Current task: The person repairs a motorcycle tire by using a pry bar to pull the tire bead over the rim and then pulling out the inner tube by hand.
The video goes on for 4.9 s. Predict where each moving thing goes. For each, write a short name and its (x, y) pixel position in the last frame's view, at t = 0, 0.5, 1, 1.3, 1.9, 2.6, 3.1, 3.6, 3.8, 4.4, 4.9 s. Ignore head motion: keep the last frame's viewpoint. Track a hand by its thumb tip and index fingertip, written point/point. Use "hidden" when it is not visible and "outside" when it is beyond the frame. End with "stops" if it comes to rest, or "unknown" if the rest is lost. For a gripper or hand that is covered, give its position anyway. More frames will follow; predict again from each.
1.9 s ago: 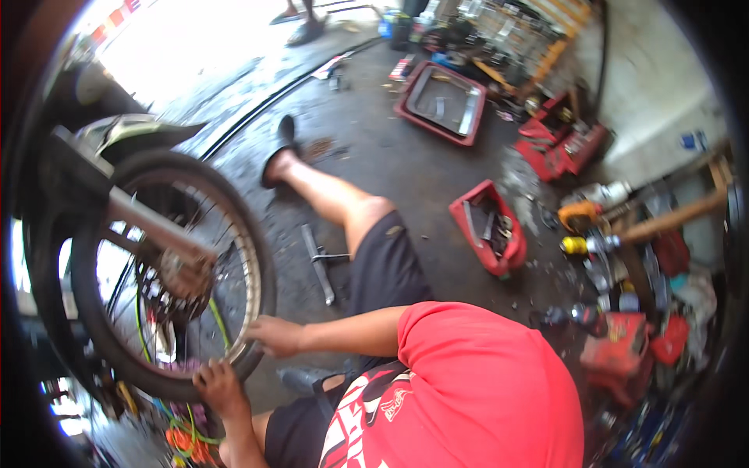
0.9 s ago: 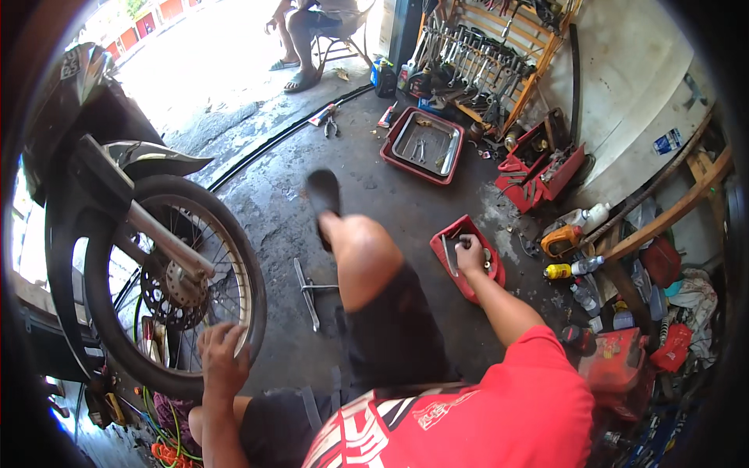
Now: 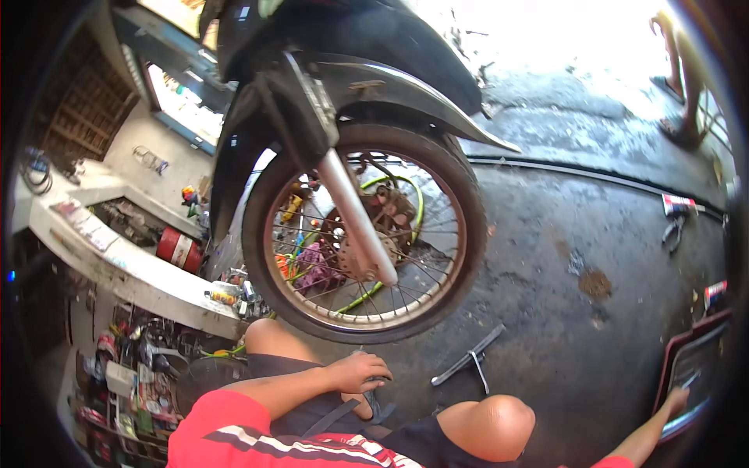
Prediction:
motorcycle front wheel with tire: (364, 232) (364, 232) (364, 232) (364, 232) (366, 249) stops
small silver wrench: (687, 385) (700, 375) (446, 331) (350, 332) (334, 321) (349, 324) (346, 331) (326, 323) (352, 327) (357, 328) (328, 324)
left hand: (382, 384)/(389, 377) (372, 385)/(378, 379) (223, 283)/(218, 279) (221, 269)/(221, 259) (276, 279)/(261, 247) stops
right hand: (684, 392)/(689, 390) (693, 381)/(694, 380) (477, 361)/(466, 323) (377, 342)/(379, 331) (353, 330)/(358, 326) (370, 334)/(367, 323) (363, 340)/(366, 334) (347, 341)/(350, 337) (371, 338)/(371, 327) (376, 338)/(378, 331) (350, 335)/(354, 334)

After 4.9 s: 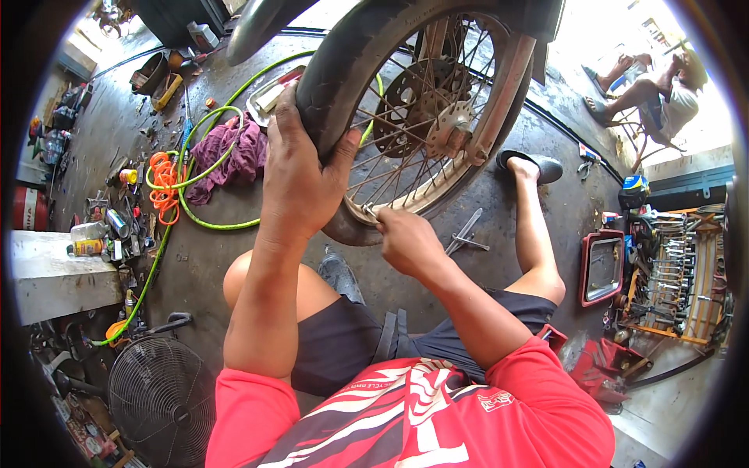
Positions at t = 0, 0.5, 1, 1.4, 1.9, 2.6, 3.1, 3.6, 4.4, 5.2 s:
motorcycle front wheel with tire: (414, 117) (421, 110) (422, 107) (423, 108) (423, 108) (424, 108) (423, 109) (425, 107) (431, 115) (434, 107)
small silver wrench: (372, 214) (383, 211) (378, 211) (387, 237) (387, 243) (393, 240) (394, 240) (381, 232) (383, 233) hidden
right hand: (386, 226)/(387, 223) (385, 212)/(379, 197) (384, 222)/(374, 203) (399, 234)/(376, 204) (405, 236)/(380, 204) (399, 229)/(378, 205) (405, 231)/(385, 206) (396, 228)/(376, 204) (393, 232)/(377, 210) (374, 196)/(373, 188)

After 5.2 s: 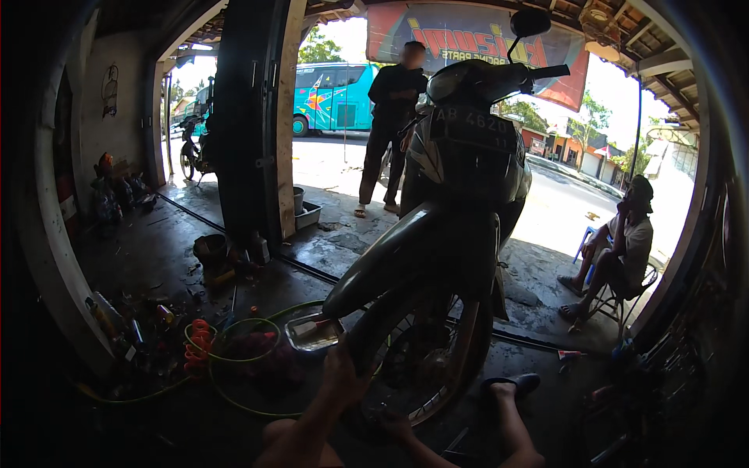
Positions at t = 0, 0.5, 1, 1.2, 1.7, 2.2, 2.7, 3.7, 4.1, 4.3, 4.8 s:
small silver wrench: hidden hidden hidden hidden hidden hidden hidden (396, 419) (404, 466) (433, 461) (433, 461)
left hand: (375, 368)/(344, 332) (375, 366)/(344, 333) (376, 367)/(344, 333) (376, 368)/(345, 332) (364, 368)/(340, 332) (346, 352)/(330, 322) (350, 355)/(323, 333) (351, 357)/(323, 330) (376, 379)/(354, 344) (359, 426)/(374, 410) (354, 429)/(365, 422)
right hand: (375, 417)/(374, 412) (375, 419)/(373, 414) (375, 417)/(374, 414) (376, 416)/(373, 413) (367, 415)/(365, 411) (357, 410)/(354, 406) (358, 411)/(355, 406) (377, 427)/(379, 423) outside/(407, 457) (376, 449)/(391, 427) (364, 445)/(373, 428)

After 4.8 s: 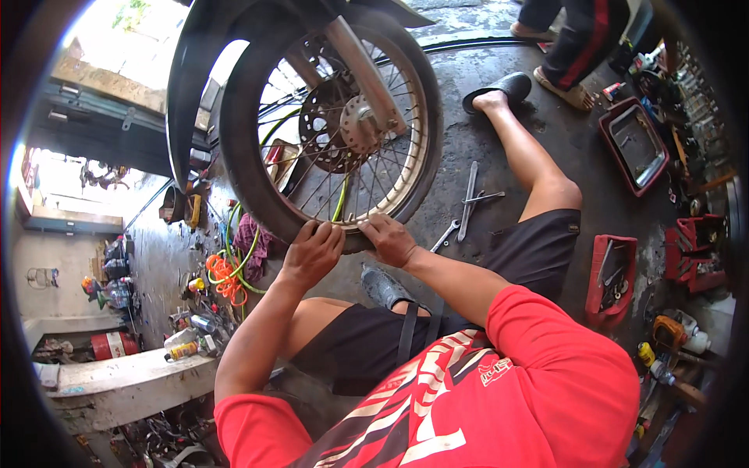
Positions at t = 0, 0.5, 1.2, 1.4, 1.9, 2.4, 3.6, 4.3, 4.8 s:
left hand: (334, 247)/(339, 232) (347, 251)/(345, 239) (345, 253)/(343, 240) (343, 252)/(342, 240) (349, 250)/(347, 241) (348, 248)/(347, 240) (354, 252)/(351, 244) (345, 249)/(341, 245) (339, 249)/(337, 251)
right hand: (369, 249)/(361, 227) (388, 256)/(373, 228) (395, 250)/(374, 237) (391, 247)/(378, 239) (393, 245)/(380, 233) (397, 240)/(388, 235) (382, 233)/(383, 228) stops

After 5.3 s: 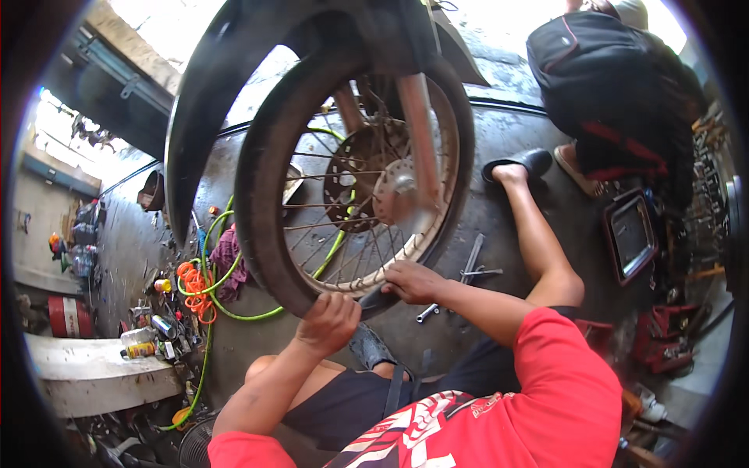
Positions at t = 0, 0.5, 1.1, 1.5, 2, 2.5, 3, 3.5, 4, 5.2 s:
motorcycle front wheel with tire: (355, 185) (355, 182) (352, 180) (370, 174) (432, 185) (391, 174) (368, 173) (361, 173) (364, 173) (357, 174)
black rubber inner tube: (377, 301) (388, 294) (390, 294) (419, 285) (428, 283) (428, 283) (408, 281) (413, 278) (411, 271) (419, 261)
left hand: (352, 315)/(349, 313) (352, 316)/(349, 315) (350, 319)/(347, 317) (362, 320)/(352, 300) (337, 296)/(331, 288) (293, 248)/(238, 246) (285, 249)/(245, 239) (277, 245)/(252, 245) (287, 251)/(250, 240) (294, 261)/(245, 256)
right hand: (388, 291)/(394, 284) (398, 276)/(403, 270) (394, 266)/(399, 265) (442, 257)/(443, 245) (605, 251)/(606, 251) (445, 253)/(449, 240) (419, 238)/(434, 248) (425, 228)/(427, 237) (432, 224)/(438, 247) (449, 209)/(452, 223)

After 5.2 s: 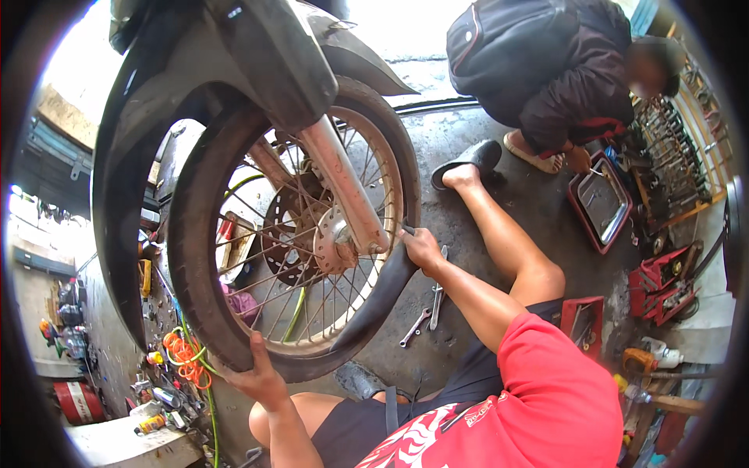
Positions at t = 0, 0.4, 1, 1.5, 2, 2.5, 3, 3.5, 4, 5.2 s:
motorcycle front wheel with tire: (295, 229) (302, 232) (300, 230) (310, 224) (313, 221) (302, 218) (295, 222) (299, 220) (298, 224) (290, 221)
black rubber inner tube: (380, 298) (400, 288) (390, 299) (403, 316) (369, 331) (363, 319) (350, 326) (338, 339) (330, 325) (323, 338)
left hand: (255, 334)/(212, 336) (264, 338)/(223, 343) (256, 325)/(212, 321) (259, 326)/(213, 329) (234, 274)/(165, 252) (256, 319)/(206, 318) (237, 302)/(183, 294) (226, 289)/(167, 268) (238, 306)/(188, 305) (374, 381)/(370, 361)
right hand: (403, 231)/(410, 244) (414, 226)/(413, 235) (405, 204)/(408, 209) (426, 229)/(420, 229) (405, 290)/(414, 284) (399, 189)/(400, 205) (403, 230)/(414, 241) (403, 268)/(413, 265) (397, 239)/(399, 253) (391, 286)/(388, 295)

